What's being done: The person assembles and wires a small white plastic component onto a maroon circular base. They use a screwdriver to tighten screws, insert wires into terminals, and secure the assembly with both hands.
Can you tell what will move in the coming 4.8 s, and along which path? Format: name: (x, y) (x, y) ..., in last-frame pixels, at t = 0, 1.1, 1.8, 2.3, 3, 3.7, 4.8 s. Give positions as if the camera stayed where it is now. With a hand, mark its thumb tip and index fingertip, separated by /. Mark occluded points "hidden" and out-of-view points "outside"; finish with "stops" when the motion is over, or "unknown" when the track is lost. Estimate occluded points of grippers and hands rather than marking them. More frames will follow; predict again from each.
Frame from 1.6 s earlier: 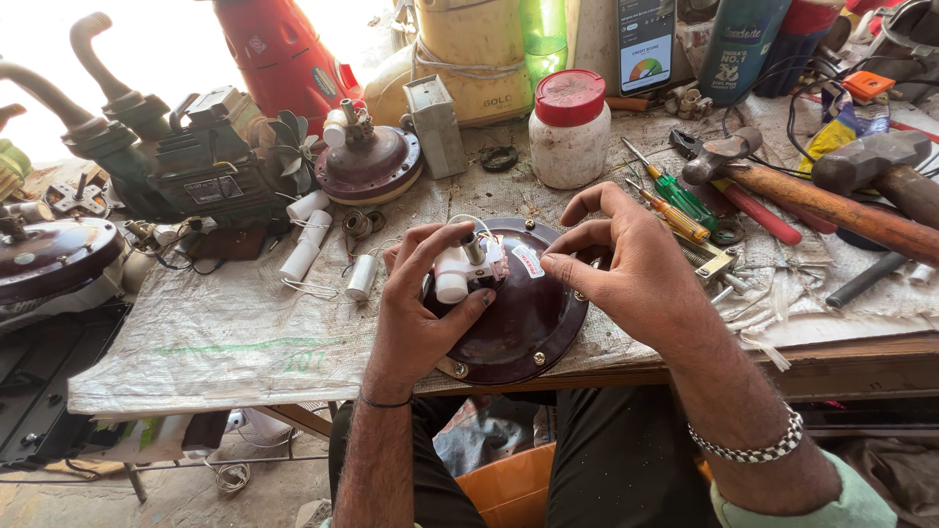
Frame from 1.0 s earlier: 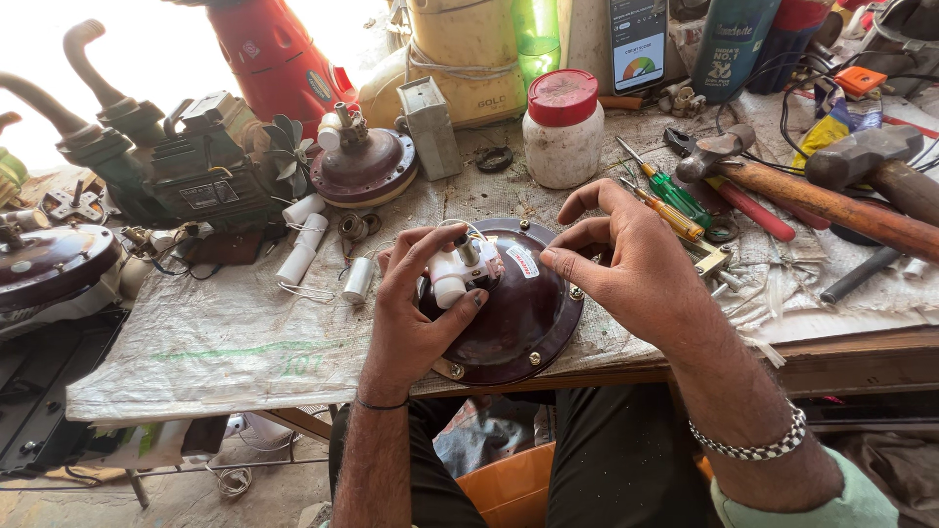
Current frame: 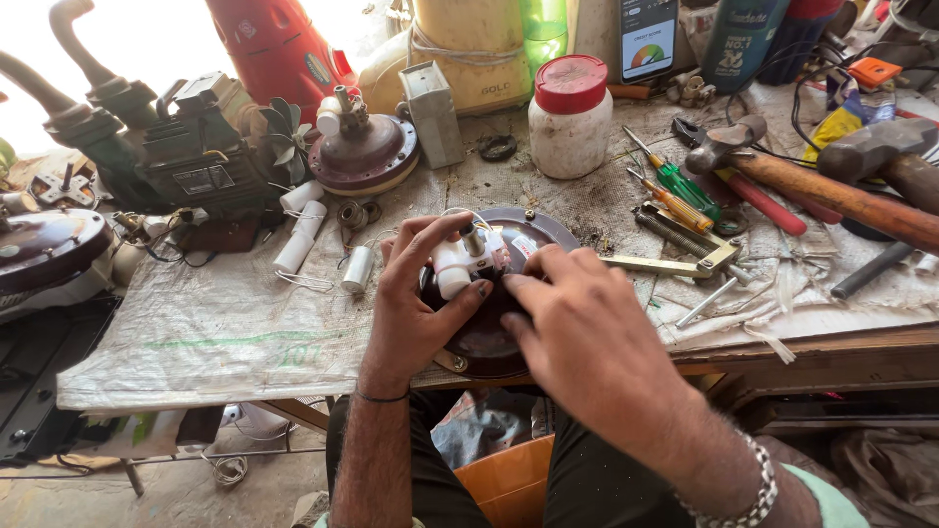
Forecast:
white plastic capacitor component: (453, 271) (480, 278) (507, 268) (507, 269) (515, 261) (501, 269) (490, 272)
green-handled screwdriver: (673, 177) (672, 173) (666, 191) (595, 334) (508, 299) (466, 284) (468, 294)
black test cable with orange plug: (836, 97) (836, 97) (836, 97) (836, 97) (836, 97) (836, 97) (892, 66)
left hand: (489, 290)/(466, 217) (471, 232)/(480, 213) (483, 227)/(485, 215) (483, 222)/(478, 223) (489, 223)/(489, 211) (535, 308)/(496, 268) (517, 308)/(490, 286)
right hand: (508, 321)/(509, 276) (688, 204)/(706, 198) (688, 198)/(664, 164) (613, 370)/(607, 306) (510, 358)/(508, 285) (748, 176)/(775, 141) (729, 146)/(725, 115)

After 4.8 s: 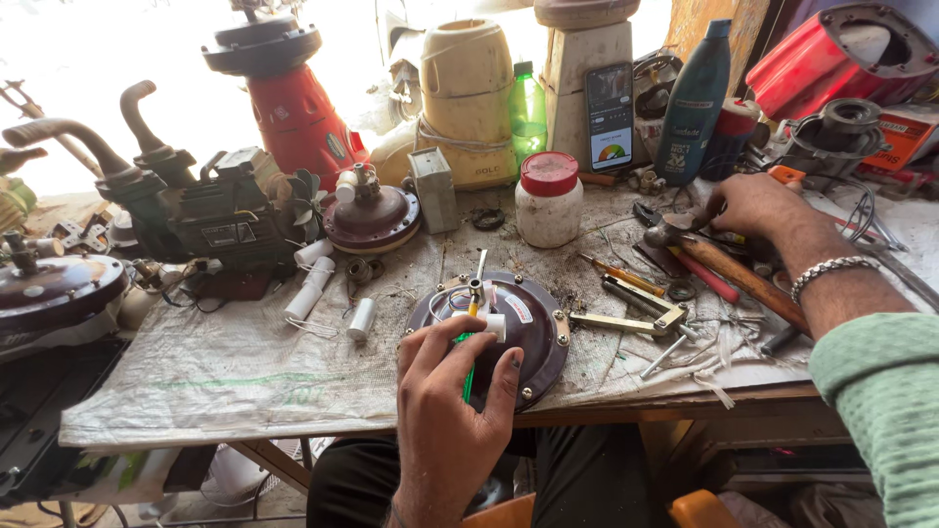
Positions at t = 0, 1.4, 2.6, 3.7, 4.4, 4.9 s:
green-handled screwdriver: (468, 345) (472, 313) (464, 350) stops
black test cable with orange plug: (778, 188) (811, 127) (687, 202) (592, 273) (569, 291) (593, 282)
heavy sledge hammer with dark handle: (888, 261) (888, 261) (825, 264) (835, 263) stops
left hand: (512, 355)/(489, 337) (519, 351)/(483, 322) (691, 154)/(716, 179) (574, 254)/(593, 270) (559, 270)/(570, 252) (587, 282)/(620, 283)
right hand: (676, 233)/(672, 209) (781, 6)/(759, 28) (812, 266)/(806, 232) (645, 311)/(639, 278) (722, 117)/(723, 87) (631, 258)/(631, 250)

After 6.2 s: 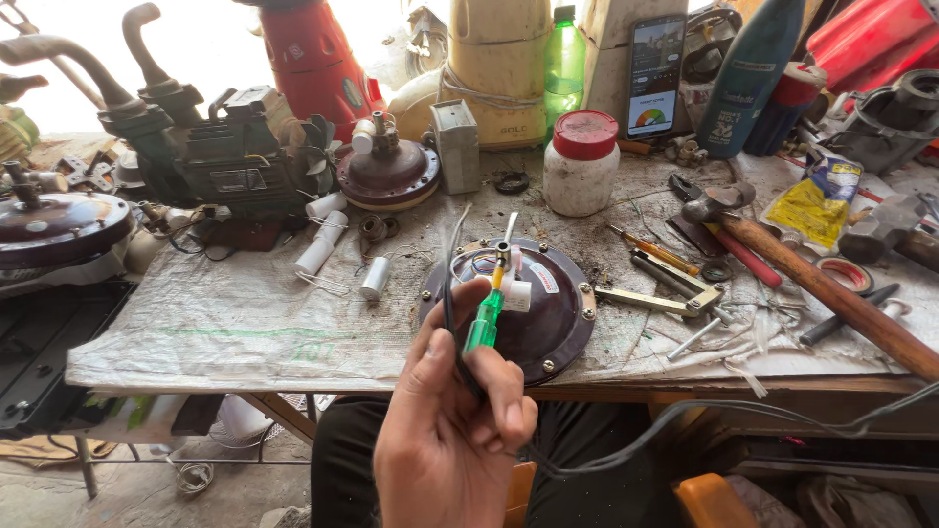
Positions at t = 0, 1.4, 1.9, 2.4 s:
black test cable with orange plug: (491, 411) (828, 489) (739, 432) (597, 380)
right hand: (621, 247)/(614, 233) outside unknown

